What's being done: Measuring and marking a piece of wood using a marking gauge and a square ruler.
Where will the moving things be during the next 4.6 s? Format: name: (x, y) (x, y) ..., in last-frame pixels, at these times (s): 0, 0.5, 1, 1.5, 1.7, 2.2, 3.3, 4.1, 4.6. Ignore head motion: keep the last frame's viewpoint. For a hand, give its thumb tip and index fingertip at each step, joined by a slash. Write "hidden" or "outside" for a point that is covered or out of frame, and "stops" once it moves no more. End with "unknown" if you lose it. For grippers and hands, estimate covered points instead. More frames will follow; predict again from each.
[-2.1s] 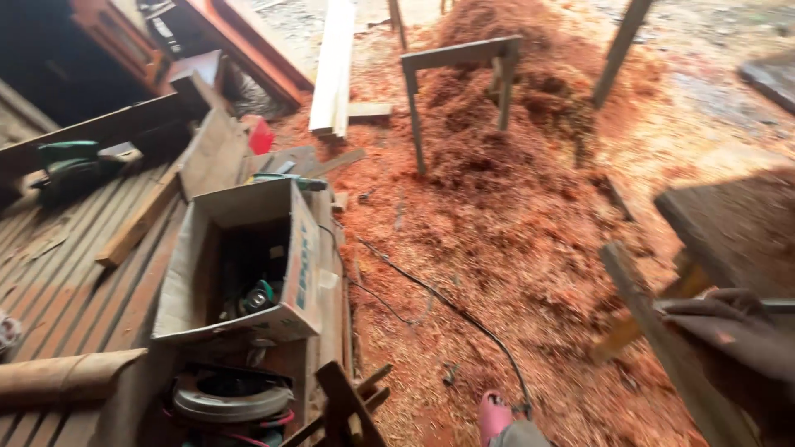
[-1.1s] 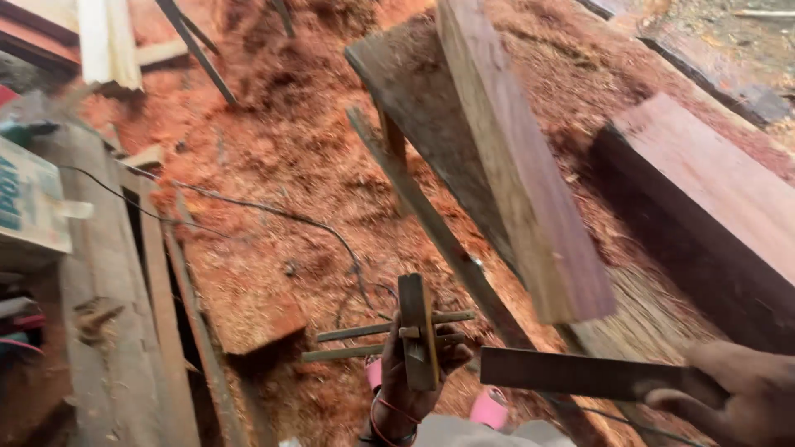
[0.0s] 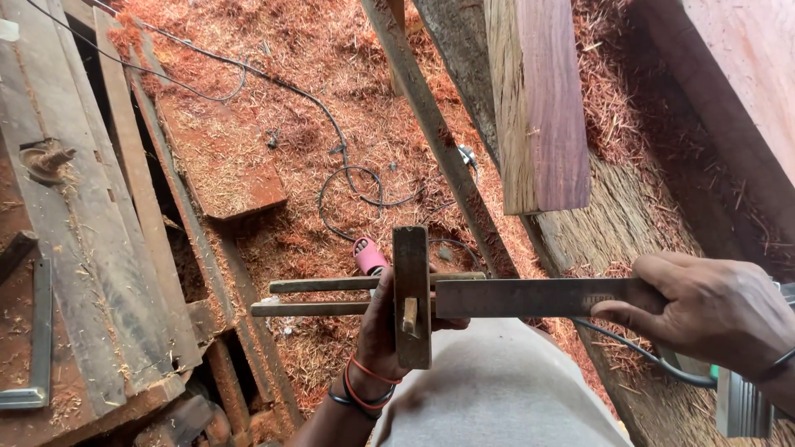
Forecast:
wooden marking gauge: (411, 297) (412, 305) (426, 237) (564, 163) (557, 144) (491, 227) (570, 275) (643, 234) (555, 260)
steel try square: (596, 298) (589, 306) (653, 266) (735, 291) (737, 324) (653, 318) hidden (732, 431) (660, 356)
left hand: (385, 273)/(431, 266) (385, 275)/(434, 267) (411, 215)/(433, 197) (593, 145)/(584, 131) (570, 128)/(569, 124) (469, 188)/(521, 196) (570, 252)/(567, 219) (666, 208)/(668, 217) (539, 208)/(595, 215)
right hand: (602, 318)/(667, 306) (596, 323)/(661, 313) (663, 294)/(687, 298) (741, 339)/(747, 372) (741, 363)/(743, 387) (664, 340)/(717, 356) unknown

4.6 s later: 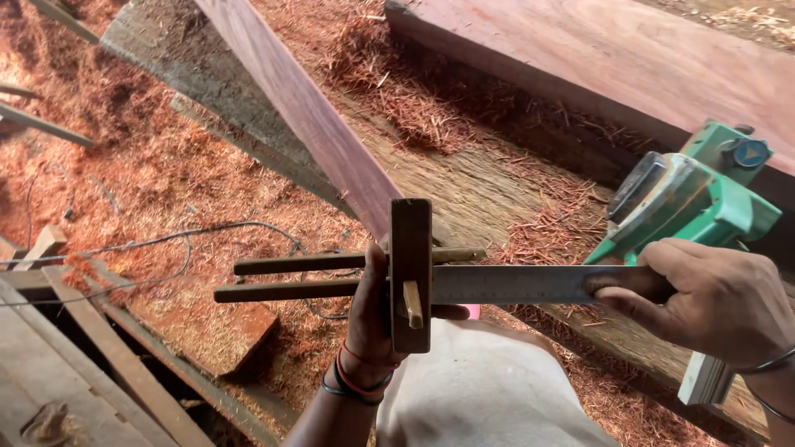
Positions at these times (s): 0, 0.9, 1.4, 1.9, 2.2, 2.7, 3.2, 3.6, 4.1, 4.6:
wooden marking gauge: (411, 274) (395, 296) (397, 299) stops
left hand: (368, 248)/(424, 220) (359, 269)/(413, 243) (361, 270)/(421, 254) (360, 271)/(412, 247) (361, 270)/(413, 243) (365, 274)/(410, 251) (367, 274)/(411, 249) (368, 276)/(413, 269) (365, 278)/(408, 264) (365, 276)/(412, 250)
right hand: (603, 303)/(663, 300) (591, 308)/(648, 299) (592, 311)/(651, 298) (593, 307)/(652, 297) (590, 307)/(649, 297) (591, 310)/(651, 301) (592, 310)/(651, 303) (588, 311)/(650, 301) stops

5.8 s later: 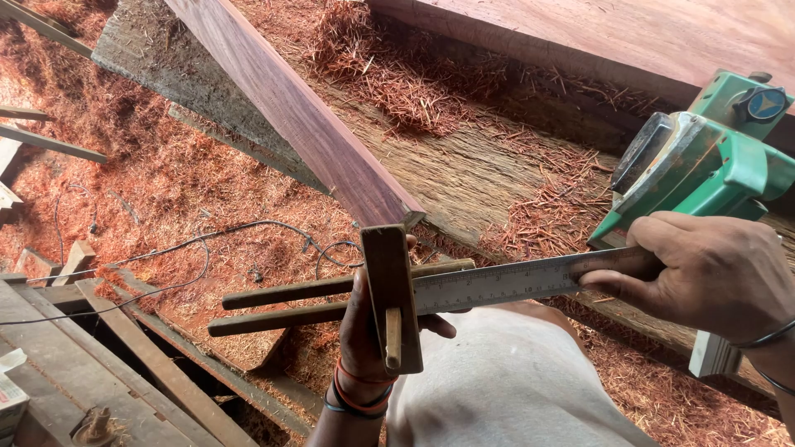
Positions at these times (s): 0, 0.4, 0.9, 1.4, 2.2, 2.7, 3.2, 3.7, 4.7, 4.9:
wooden marking gauge: (391, 299) (393, 300) (461, 244) (473, 219) (471, 292) (424, 257) (543, 51) (427, 182) (399, 201) (393, 200)
steel try square: (565, 274) (565, 274) (719, 145) (638, 137) (524, 153) stops
left hand: (354, 271)/(404, 239) (356, 275)/(405, 243) (468, 229)/(458, 215) (482, 212)/(465, 216) (456, 276)/(462, 253) (362, 252)/(425, 183) (390, 223)/(398, 173) (415, 266)/(379, 236) (418, 279)/(331, 207) (435, 270)/(362, 201)
right hand: (589, 290)/(649, 272) (585, 289)/(643, 268) (738, 195)/(741, 210) (660, 165)/(673, 187) (543, 157)/(547, 150) (486, 262)/(448, 260) (608, 117)/(560, 86) (455, 208)/(461, 173) (426, 243)/(413, 180) (412, 243)/(414, 178)

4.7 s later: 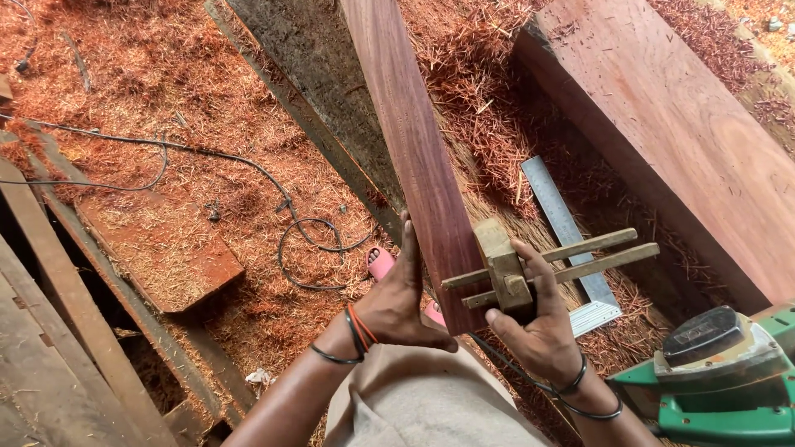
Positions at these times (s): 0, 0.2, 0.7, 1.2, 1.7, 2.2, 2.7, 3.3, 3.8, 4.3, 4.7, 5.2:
wooden marking gauge: (503, 268) (502, 269) (487, 215) (559, 276) (521, 200) (516, 194) stops
steel try square: (573, 242) (573, 242) (573, 242) (573, 242) (573, 242) (564, 257) (652, 373) (584, 239) (562, 213) (555, 209) (547, 201) (543, 196)
left hand: (456, 340)/(409, 220) (467, 330)/(454, 238) (460, 341)/(434, 231) (461, 358)/(400, 227) (384, 193)/(356, 162) (444, 283)/(390, 202) (448, 300)/(400, 216) (467, 287)/(386, 213) (456, 268)/(384, 207) (454, 265)/(383, 207) stops
right hand: (489, 312)/(514, 241) (477, 306)/(512, 238) (457, 251)/(494, 179) (530, 303)/(573, 248) (528, 205)/(547, 182) (561, 286)/(579, 255) (660, 415)/(661, 362) (595, 274)/(568, 221) (581, 250)/(547, 205) (580, 246)/(546, 202) (577, 243)/(541, 198) (575, 240)/(542, 196)

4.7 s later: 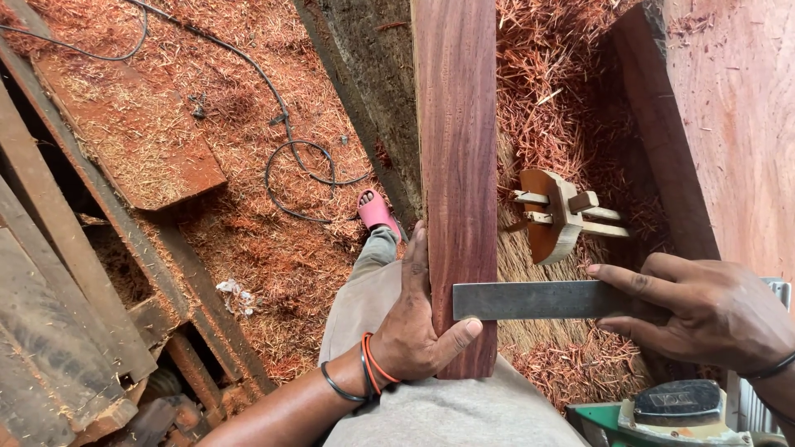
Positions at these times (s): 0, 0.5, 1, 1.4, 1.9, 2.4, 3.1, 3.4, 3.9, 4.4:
wooden marking gauge: (555, 215) (555, 215) (555, 215) (555, 215) (555, 215) (555, 215) (555, 215) (589, 225) (634, 209) (658, 246)
steel try square: (606, 299) (606, 296) (606, 294) (606, 294) (641, 309) (570, 309) (579, 365) stops
left hand: (476, 327)/(415, 232) (475, 326)/(417, 232) (474, 324)/(415, 231) (475, 322)/(413, 228) (475, 332)/(418, 230) (472, 340)/(422, 240) (476, 345)/(430, 255) (477, 345)/(429, 255) (482, 353)/(429, 253) (486, 347)/(438, 261)
right hand: (608, 330)/(589, 265) (608, 327)/(591, 262) (609, 326)/(591, 261) (608, 327)/(592, 260) (629, 333)/(634, 286) (562, 312)/(572, 280) (535, 263)/(595, 228) (591, 257)/(605, 219) (680, 242)/(646, 205) (727, 323)/(671, 256)

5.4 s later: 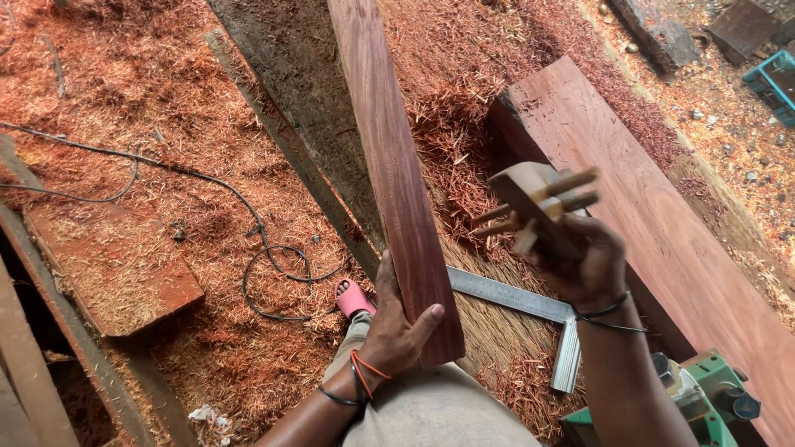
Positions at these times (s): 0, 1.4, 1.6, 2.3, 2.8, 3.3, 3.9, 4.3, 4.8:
wooden marking gauge: (537, 211) (511, 243) (495, 249) (475, 280) (472, 284) (466, 264) (469, 275) (454, 227) (449, 200)
left hand: (441, 307)/(386, 249) (445, 306)/(386, 252) (444, 306)/(387, 252) (444, 344)/(381, 248) (449, 340)/(383, 252) (448, 339)/(391, 251) (450, 335)/(422, 251) (436, 319)/(377, 242) (434, 317)/(370, 255)
right hand: (576, 212)/(535, 196) (576, 242)/(517, 229) (543, 252)/(495, 239) (464, 315)/(495, 279) (450, 312)/(488, 279) (441, 291)/(475, 230) (443, 300)/(479, 238) (428, 250)/(460, 191) (412, 216)/(449, 156)

